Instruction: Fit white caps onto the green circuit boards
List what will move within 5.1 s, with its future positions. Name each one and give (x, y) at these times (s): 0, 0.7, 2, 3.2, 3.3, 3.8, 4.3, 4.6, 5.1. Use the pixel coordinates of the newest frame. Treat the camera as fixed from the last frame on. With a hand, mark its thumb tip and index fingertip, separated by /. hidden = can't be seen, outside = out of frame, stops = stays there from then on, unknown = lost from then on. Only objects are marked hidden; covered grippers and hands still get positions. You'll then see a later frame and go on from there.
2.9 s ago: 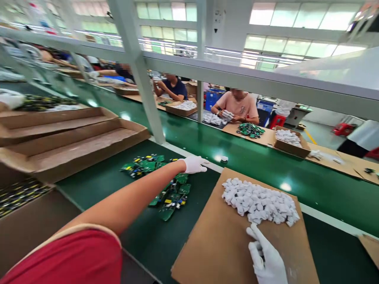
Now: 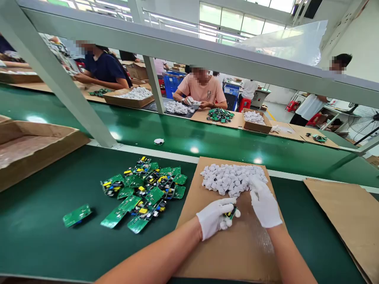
green circuit board: (231, 212) (229, 212) (234, 212) (230, 202) (230, 202) (232, 205) (232, 202) (231, 204) (233, 201)
left hand: (234, 204)/(236, 200) (234, 204)/(237, 203) (237, 223)/(239, 207) (235, 210)/(236, 197) (235, 211)/(236, 197) (237, 209)/(239, 203) (236, 204)/(239, 204) (241, 208)/(243, 209) (240, 205)/(240, 208)
right hand: (253, 192)/(248, 180) (251, 190)/(250, 188) (248, 220)/(250, 201) (244, 211)/(243, 206) (243, 211)/(242, 207) (241, 211)/(238, 207) (240, 210)/(237, 203) (237, 212)/(232, 207) (237, 215)/(235, 198)

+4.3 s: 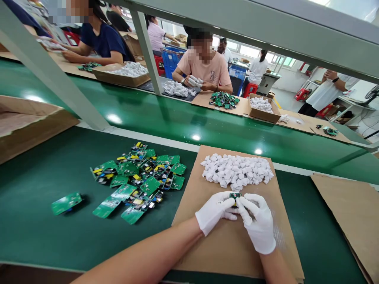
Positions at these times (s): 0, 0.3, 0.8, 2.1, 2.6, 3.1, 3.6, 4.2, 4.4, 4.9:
green circuit board: (235, 197) (234, 200) (236, 197) (238, 212) (236, 207) (239, 201) (240, 203) (236, 204) (236, 203) (240, 202)
left hand: (240, 201)/(243, 199) (246, 206)/(246, 206) (244, 203)/(244, 206) (239, 204)/(245, 200) (239, 203)/(243, 207) (245, 207)/(246, 209) (235, 193)/(247, 208) (245, 207)/(243, 214) (243, 206)/(241, 212) (240, 200)/(245, 204)
right hand: (243, 206)/(240, 198) (240, 207)/(235, 202) (241, 212)/(239, 194) (246, 205)/(239, 189) (239, 209)/(239, 192) (244, 202)/(238, 191) (241, 203)/(237, 191) (241, 203)/(234, 195) (242, 202)/(235, 194) (240, 204)/(237, 191)

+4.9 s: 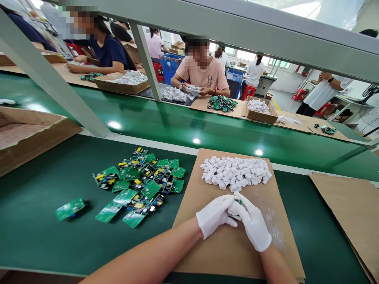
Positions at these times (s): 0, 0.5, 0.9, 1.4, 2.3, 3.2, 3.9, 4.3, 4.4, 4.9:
left hand: (238, 200)/(243, 204) (238, 201)/(242, 205) (241, 201)/(244, 205) (243, 206)/(245, 206) (238, 201)/(241, 205) (237, 202)/(238, 204) (241, 206)/(245, 204) (242, 208)/(244, 200) (242, 207)/(245, 201) (239, 200)/(245, 202)
right hand: (238, 205)/(235, 192) (239, 205)/(235, 192) (241, 203)/(237, 190) (240, 203)/(235, 193) (244, 200)/(236, 192) (247, 201)/(237, 191) (248, 201)/(240, 189) (239, 203)/(236, 190) stops

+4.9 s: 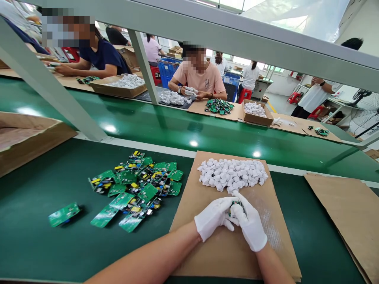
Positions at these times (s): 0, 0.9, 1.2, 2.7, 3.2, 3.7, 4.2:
green circuit board: (235, 207) hidden hidden (113, 135) stops
left hand: (236, 201)/(242, 202) (205, 144)/(203, 140) (195, 148)/(194, 147) (226, 193)/(234, 198) stops
right hand: (237, 204)/(234, 191) (235, 207)/(233, 191) (233, 206)/(230, 194) (242, 191)/(242, 188) (241, 196)/(243, 196) (241, 193)/(240, 197) (237, 229)/(237, 207)

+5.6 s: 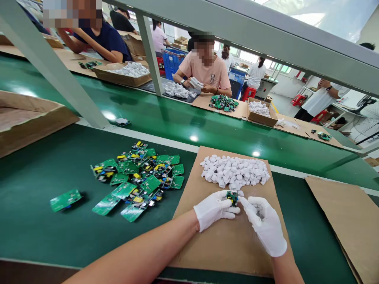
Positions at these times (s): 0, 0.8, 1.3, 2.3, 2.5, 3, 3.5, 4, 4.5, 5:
green circuit board: (232, 198) (232, 198) (229, 199) (235, 201) (234, 202) (235, 204) (232, 203) (236, 208) (235, 205) (236, 199)
white plastic cap: (242, 200) (238, 201) (234, 198) hidden hidden hidden hidden hidden hidden hidden
left hand: (236, 202)/(242, 194) (237, 201)/(241, 190) (243, 206)/(243, 202) (239, 201)/(246, 206) (240, 205)/(245, 209) (238, 202)/(242, 204) (238, 202)/(238, 203) (236, 204)/(240, 205) (237, 202)/(239, 204) (237, 199)/(241, 203)
right hand: (247, 207)/(248, 198) (239, 208)/(239, 192) (238, 206)/(232, 196) (233, 205)/(234, 189) (233, 206)/(233, 193) (241, 200)/(236, 190) (233, 209)/(234, 191) (241, 202)/(235, 192) (239, 204)/(237, 191) (238, 202)/(238, 188)

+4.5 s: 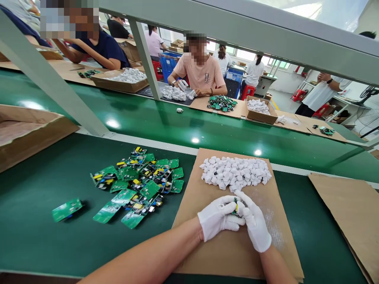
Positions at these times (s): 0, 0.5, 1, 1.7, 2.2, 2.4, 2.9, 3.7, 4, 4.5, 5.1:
green circuit board: (236, 207) (237, 202) (239, 202) (240, 202) (241, 200) (243, 204) (242, 204) hidden hidden (180, 141) (180, 141)
left hand: (237, 204)/(240, 206) (237, 201)/(242, 205) (242, 205)/(241, 211) (240, 203)/(241, 208) (237, 198)/(243, 204) (236, 197)/(242, 202) (240, 201)/(239, 202) (212, 139)/(210, 138) (208, 139)/(204, 132) (176, 191)/(188, 178) (219, 179)/(223, 172)
right hand: (240, 206)/(237, 192) (239, 204)/(239, 189) (241, 203)/(234, 194) (240, 203)/(234, 193) (242, 201)/(236, 191) (236, 205)/(237, 189) (244, 203)/(243, 185) (244, 198)/(241, 192) (243, 198)/(241, 189) (237, 202)/(238, 192) (236, 191)/(234, 186)

